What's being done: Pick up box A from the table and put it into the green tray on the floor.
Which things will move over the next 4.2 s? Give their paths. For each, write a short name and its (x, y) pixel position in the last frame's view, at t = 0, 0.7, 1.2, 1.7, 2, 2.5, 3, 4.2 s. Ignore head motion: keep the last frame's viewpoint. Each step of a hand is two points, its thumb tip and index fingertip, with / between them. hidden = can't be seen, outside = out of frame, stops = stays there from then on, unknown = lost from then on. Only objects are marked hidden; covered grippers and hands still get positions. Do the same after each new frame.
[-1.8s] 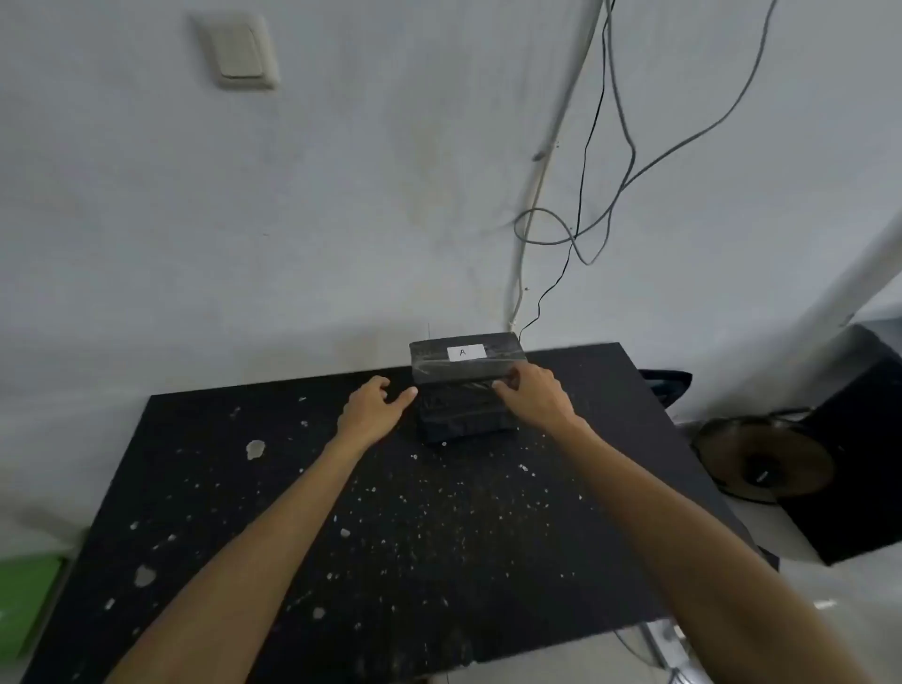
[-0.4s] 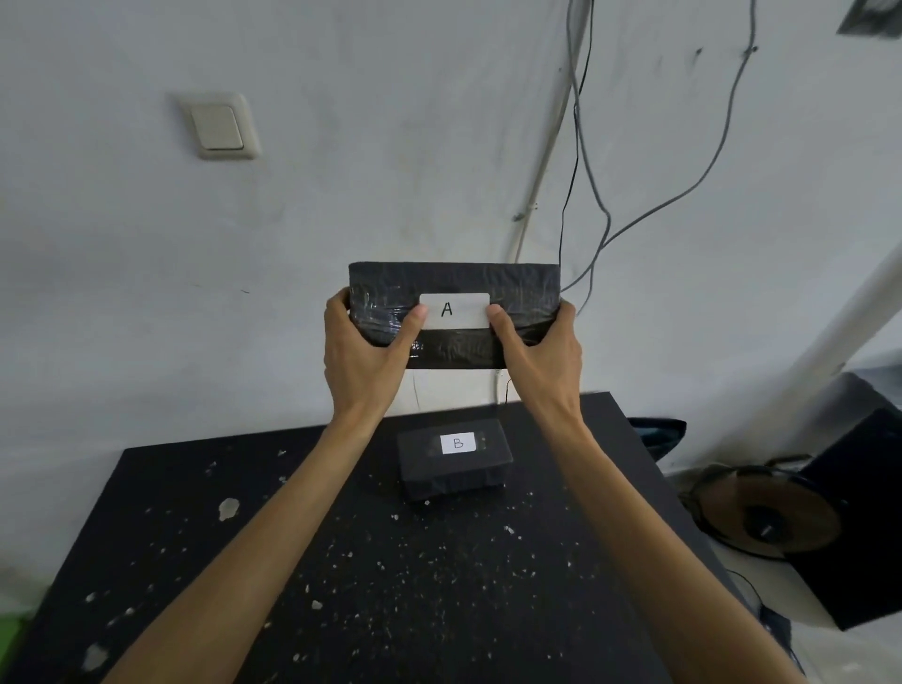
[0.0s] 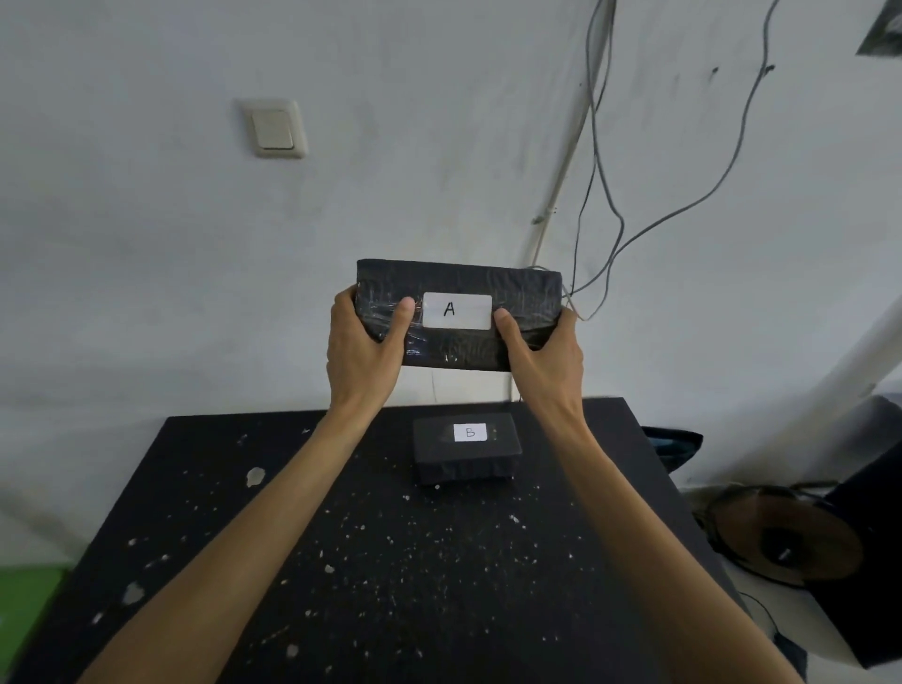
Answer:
black wrapped box labeled A: (458, 315) (19, 441) outside outside outside (81, 553) (112, 565) (107, 560)
left hand: (407, 300)/(371, 289) outside outside outside outside (71, 568)/(64, 545) (102, 575)/(97, 555) outside
right hand: (501, 311)/(537, 310) (79, 467)/(157, 358) outside outside outside/(20, 461) (101, 555)/(138, 527) (127, 569)/(163, 541) outside/(34, 464)

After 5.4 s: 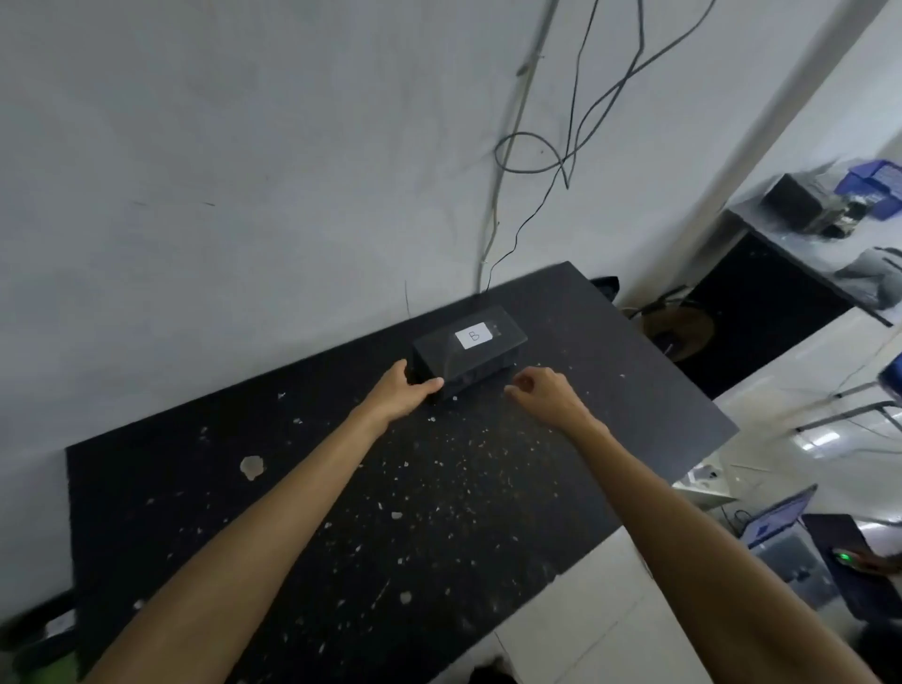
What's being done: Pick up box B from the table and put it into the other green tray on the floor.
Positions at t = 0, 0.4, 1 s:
black box labeled B: (471, 350) (471, 348) (463, 276)
left hand: (443, 378)/(409, 361) (447, 335)/(391, 349) (465, 254)/(411, 262)
right hand: (508, 389)/(514, 389) (498, 322)/(523, 304) (509, 254)/(522, 246)

